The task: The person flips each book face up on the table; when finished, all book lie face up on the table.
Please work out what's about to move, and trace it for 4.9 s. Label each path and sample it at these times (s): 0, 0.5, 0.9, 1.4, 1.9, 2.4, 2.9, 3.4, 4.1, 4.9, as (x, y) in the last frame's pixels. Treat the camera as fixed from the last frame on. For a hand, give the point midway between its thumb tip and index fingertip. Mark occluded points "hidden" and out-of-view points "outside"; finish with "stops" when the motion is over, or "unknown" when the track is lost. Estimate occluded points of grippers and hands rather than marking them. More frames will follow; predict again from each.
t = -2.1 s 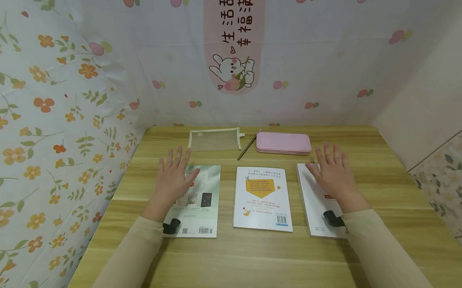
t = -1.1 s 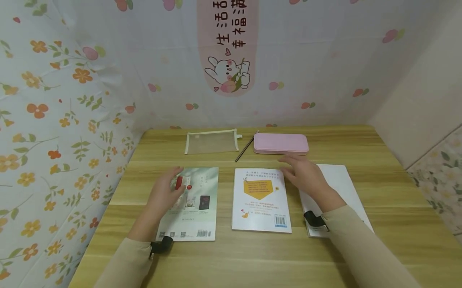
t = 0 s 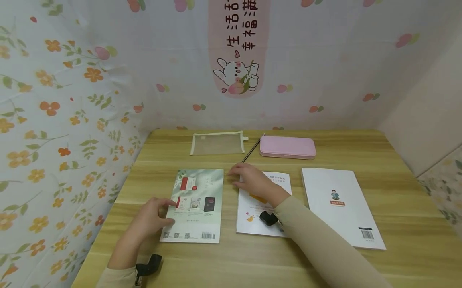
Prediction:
green-backed white magazine with dark cover picture: (195, 204) (196, 204) (196, 203) (196, 204) (192, 202) (192, 188) (185, 173) (182, 168) (188, 181) (191, 197)
left hand: (176, 215) (177, 221) (177, 221) (176, 224) (172, 231) (165, 220) (146, 196) (135, 188) (149, 194) (157, 216)
right hand: (232, 180) (225, 180) (222, 179) (223, 178) (224, 176) (226, 166) (229, 156) (228, 152) (224, 162) (225, 181)

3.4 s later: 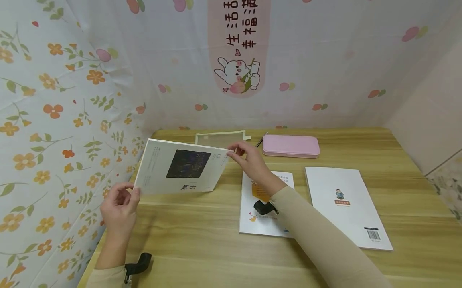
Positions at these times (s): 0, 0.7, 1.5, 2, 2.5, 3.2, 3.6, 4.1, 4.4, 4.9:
green-backed white magazine with dark cover picture: (183, 169) (190, 181) (194, 197) (194, 197) (195, 197) (195, 197) (195, 197) (195, 196) (196, 196) (199, 198)
left hand: (137, 189) (151, 195) (159, 216) (170, 191) (174, 186) (171, 191) (169, 197) (167, 202) (166, 207) (172, 218)
right hand: (229, 152) (226, 162) (227, 180) (229, 194) (228, 216) (230, 209) (231, 201) (230, 190) (229, 183) (229, 176)

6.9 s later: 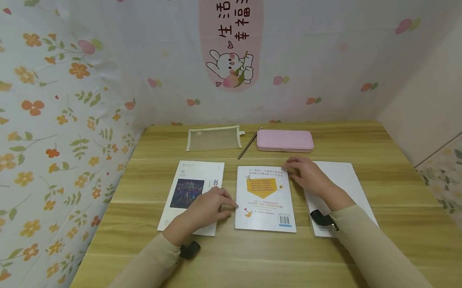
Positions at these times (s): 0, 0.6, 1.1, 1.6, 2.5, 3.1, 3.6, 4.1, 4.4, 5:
children's book with orange bear cover: (263, 198) (264, 198) (264, 199) (265, 198) (266, 184) (266, 177) (265, 177) (264, 193) (265, 199) (265, 201)
left hand: (237, 212) (242, 216) (242, 216) (242, 224) (236, 209) (235, 207) (236, 204) (238, 221) (242, 232) (238, 220)
right hand: (290, 173) (288, 176) (289, 175) (291, 175) (299, 162) (303, 149) (295, 150) (285, 164) (281, 169) (283, 178)

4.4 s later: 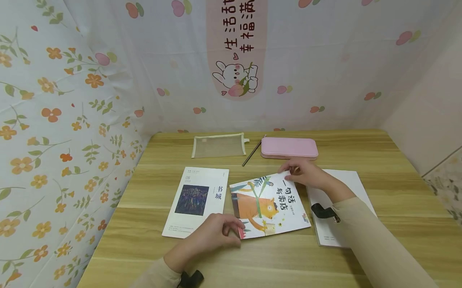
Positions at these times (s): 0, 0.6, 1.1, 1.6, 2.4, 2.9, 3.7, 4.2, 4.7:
left hand: (245, 238) (241, 226) (240, 200) (241, 200) (237, 208) (237, 219) (245, 227) (250, 226) (266, 222)
right hand: (285, 176) (287, 184) (296, 202) (298, 217) (300, 207) (298, 196) (291, 183) (304, 186) (331, 182)

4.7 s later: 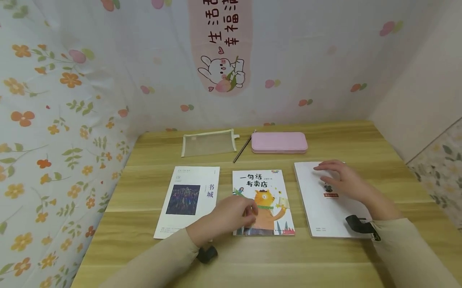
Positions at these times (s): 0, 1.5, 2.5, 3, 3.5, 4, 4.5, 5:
white-backed book with illustrated garden cover: (333, 198) (333, 197) (338, 199) (338, 192) (340, 181) (337, 172) (339, 172) (338, 189)
left hand: (258, 218) (318, 227) (315, 229) (308, 217) (305, 206) (302, 196) (306, 194) (309, 207)
right hand: (321, 175) (350, 173) (357, 172) (365, 169) (376, 160) (381, 150) (377, 151) (370, 165)

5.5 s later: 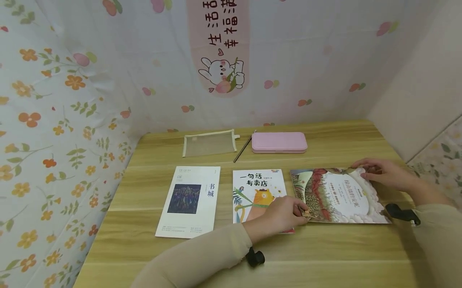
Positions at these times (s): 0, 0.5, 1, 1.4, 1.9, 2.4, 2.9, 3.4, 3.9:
left hand: (312, 218) (307, 221) (302, 201) (294, 183) (296, 180) (293, 183) (294, 191) (300, 202) (310, 217)
right hand: (361, 171) (360, 177) (367, 192) (374, 205) (376, 213) (376, 207) (379, 199) (374, 190) (365, 182)

